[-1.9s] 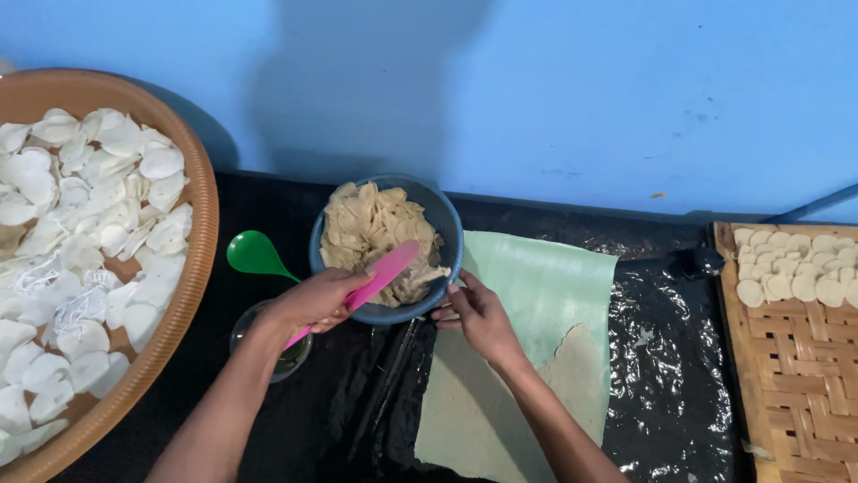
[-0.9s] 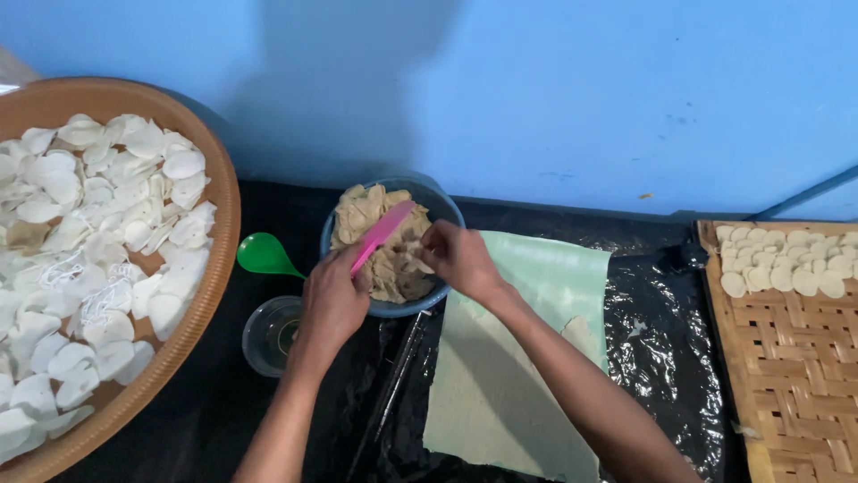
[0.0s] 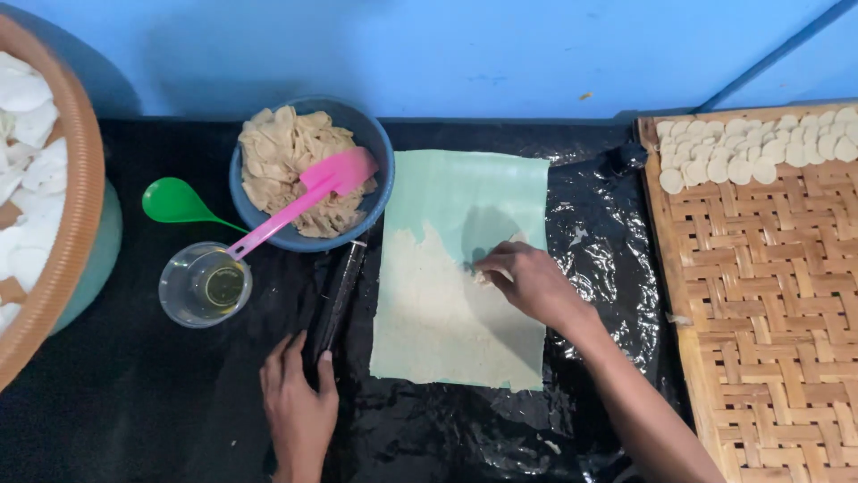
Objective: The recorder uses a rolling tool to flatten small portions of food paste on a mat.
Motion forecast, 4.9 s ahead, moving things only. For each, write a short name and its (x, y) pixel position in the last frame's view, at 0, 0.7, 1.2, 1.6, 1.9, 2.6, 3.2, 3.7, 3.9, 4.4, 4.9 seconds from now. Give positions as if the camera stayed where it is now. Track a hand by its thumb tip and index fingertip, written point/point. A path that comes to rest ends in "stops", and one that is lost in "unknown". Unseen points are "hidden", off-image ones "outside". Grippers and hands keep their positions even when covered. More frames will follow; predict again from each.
black rolling pin: (332, 319) (344, 349) (393, 378) (484, 335) (483, 327) (481, 299) (479, 305) (501, 343) (493, 326) (488, 304) (492, 301)
light green mat with flattened paste: (463, 268) (475, 285) (490, 327) (490, 306) stops
small lump of paste: (480, 275) (516, 348) (516, 348) hidden hidden hidden hidden hidden hidden hidden hidden
left hand: (323, 354)/(301, 335) (354, 373)/(317, 348) (413, 380)/(392, 333) (503, 351)/(503, 312) (504, 354)/(490, 313) (498, 275)/(459, 231) (483, 328)/(470, 291) (504, 381)/(490, 342) (510, 360)/(472, 313) (499, 313)/(461, 272) (497, 294)/(466, 255)
right hand: (491, 276)/(475, 266) (549, 179)/(556, 180) (556, 204)/(559, 203) (556, 294)/(556, 257) (537, 320)/(544, 271) (521, 255)/(525, 209) (547, 203)/(548, 175) (554, 340)/(554, 295) (540, 323)/(541, 273) (525, 292)/(524, 242) (526, 278)/(526, 234)

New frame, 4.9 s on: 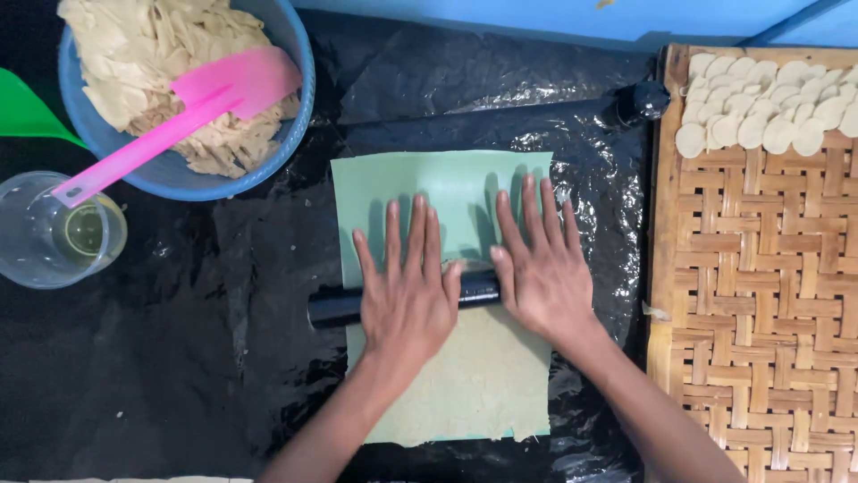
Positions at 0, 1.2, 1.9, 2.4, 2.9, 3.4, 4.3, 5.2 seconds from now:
black rolling pin: (445, 293) (466, 303) (465, 307) (465, 218) (464, 181) (471, 261) (480, 268) (477, 219)
left hand: (458, 264)/(426, 209) (466, 318)/(444, 263) (475, 324)/(447, 270) (485, 184)/(450, 119) (472, 159)/(455, 131) (455, 278)/(456, 237) (482, 277)/(452, 214) (477, 219)/(458, 155)
right hand: (496, 249)/(507, 192) (500, 300)/(525, 245) (494, 314)/(524, 261) (494, 169)/(520, 107) (517, 85)/(547, 37) (538, 213)/(547, 179) (512, 249)/(539, 190) (547, 145)/(570, 105)

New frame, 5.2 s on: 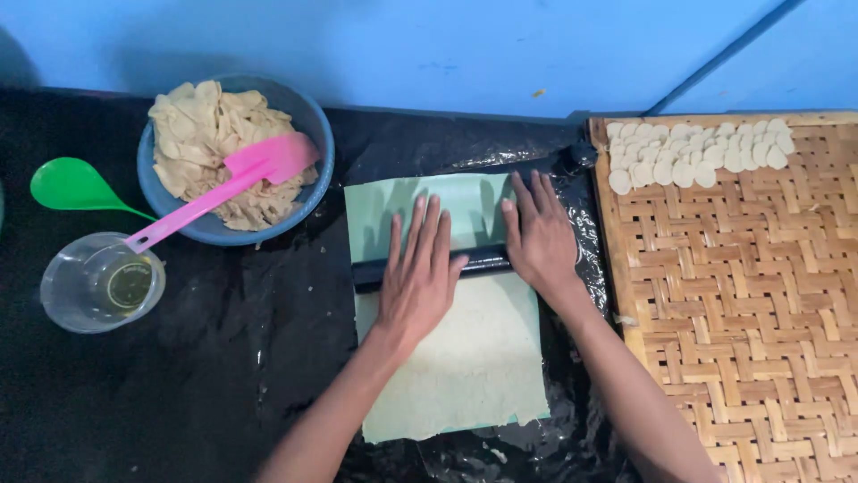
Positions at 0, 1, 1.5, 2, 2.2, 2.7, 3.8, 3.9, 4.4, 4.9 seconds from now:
pink spatula: (227, 190) (227, 190) (227, 190) (255, 177) (239, 173) (250, 183) (281, 183) (285, 189) (269, 197) (258, 198)
black rolling pin: (465, 263) (459, 237) (324, 265) (301, 288) stops
left hand: (465, 262)/(444, 213) (437, 263)/(427, 226) (335, 302)/(304, 283) (259, 175)/(251, 159) (246, 176)/(241, 158) (256, 178)/(259, 180) (301, 181)/(290, 185) (302, 191)/(293, 188) (291, 179)/(274, 211) (275, 183)/(265, 197)
right hand: (508, 202)/(519, 174) (484, 200)/(497, 156) (477, 214)/(482, 182) (343, 220)/(340, 177) (332, 196)/(325, 172) (333, 185)/(360, 142) (321, 199)/(354, 153) (321, 199)/(354, 152) (328, 201)/(357, 155) (328, 196)/(356, 152)

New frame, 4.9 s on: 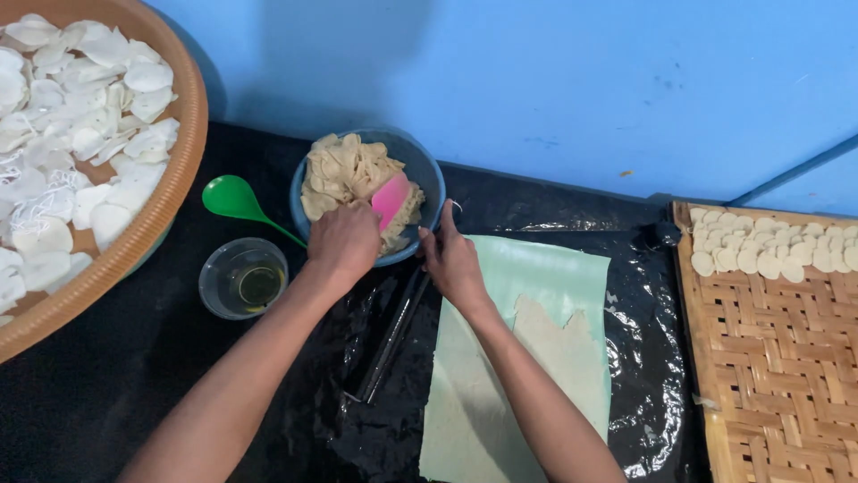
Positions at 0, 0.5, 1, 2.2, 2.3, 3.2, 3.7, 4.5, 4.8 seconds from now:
pink spatula: (365, 225) (378, 240) (370, 240) (348, 235) (352, 239) (373, 227) stops
black rolling pin: (404, 305) (404, 305) (404, 305) (404, 305) (404, 305) (404, 305) (416, 285) (460, 348) (504, 370)
light green mat with flattened paste: (517, 361) (517, 361) (517, 361) (517, 361) (517, 361) (517, 361) (517, 361) (513, 386) (515, 381)
small lump of paste: hidden hidden hidden (419, 178) (424, 176) (513, 334) (505, 343) (511, 366) hidden
left hand: (380, 215)/(367, 226) (389, 241)/(383, 239) (391, 223)/(376, 243) (355, 217)/(360, 242) (360, 219)/(365, 237) (388, 333)/(371, 306) (404, 340)/(380, 302) (431, 385)/(422, 339) (475, 394)/(487, 355)
right hand: (422, 231)/(449, 198) (422, 234)/(448, 201) (421, 233)/(447, 199) (428, 177)/(433, 172) (437, 180)/(442, 173) (521, 337)/(519, 331) (518, 353)/(518, 343) (565, 278)/(550, 250) (588, 345)/(584, 312)

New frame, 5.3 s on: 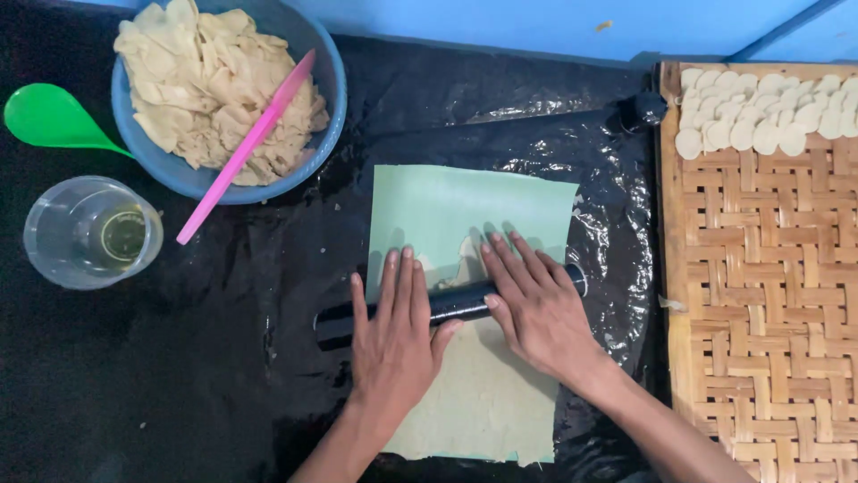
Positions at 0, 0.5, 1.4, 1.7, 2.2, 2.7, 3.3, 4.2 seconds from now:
black rolling pin: (450, 305) (451, 269) (450, 275) (454, 285) (447, 349) (443, 291) (450, 281) (460, 357)
left hand: (454, 322)/(416, 262) (453, 214)/(409, 153) (441, 285)/(421, 228) (437, 302)/(420, 244) (420, 361)/(410, 318) (423, 301)/(413, 256) (432, 303)/(414, 249) (439, 372)/(436, 332)
right hand: (491, 297)/(489, 244) (491, 200)/(499, 147) (503, 237)/(518, 184) (503, 271)/(528, 214) (504, 352)/(517, 300) (492, 236)/(498, 207) (501, 265)/(526, 211) (529, 334)/(529, 304)

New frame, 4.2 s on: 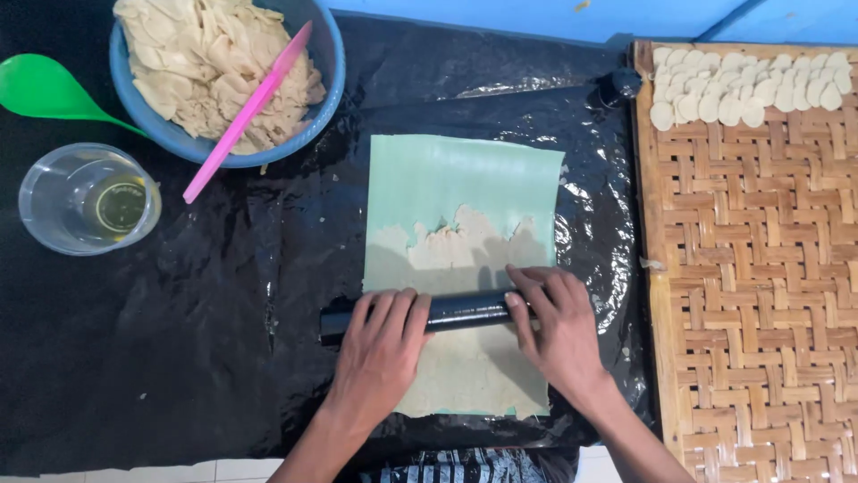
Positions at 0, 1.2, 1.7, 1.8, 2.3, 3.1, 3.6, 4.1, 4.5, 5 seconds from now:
black rolling pin: (449, 311) (443, 254) (444, 289) (445, 296) (436, 264) (436, 247) (438, 257) (430, 193) (443, 200) (338, 189)
left hand: (427, 336)/(424, 297) (401, 306)/(419, 250) (429, 321)/(426, 283) (419, 337)/(428, 298) (447, 265)/(410, 216) (449, 230)/(414, 177) (457, 264)/(420, 206) (447, 131)/(408, 69) (424, 217)/(424, 173) (350, 211)/(312, 197)
right hand: (513, 297)/(513, 268) (493, 270)/(506, 223) (506, 323)/(510, 281) (507, 324)/(511, 287) (476, 240)/(479, 190) (471, 211)/(480, 162) (469, 242)/(482, 186) (467, 122)/(475, 89) (478, 104)/(480, 100) (530, 135)/(539, 148)

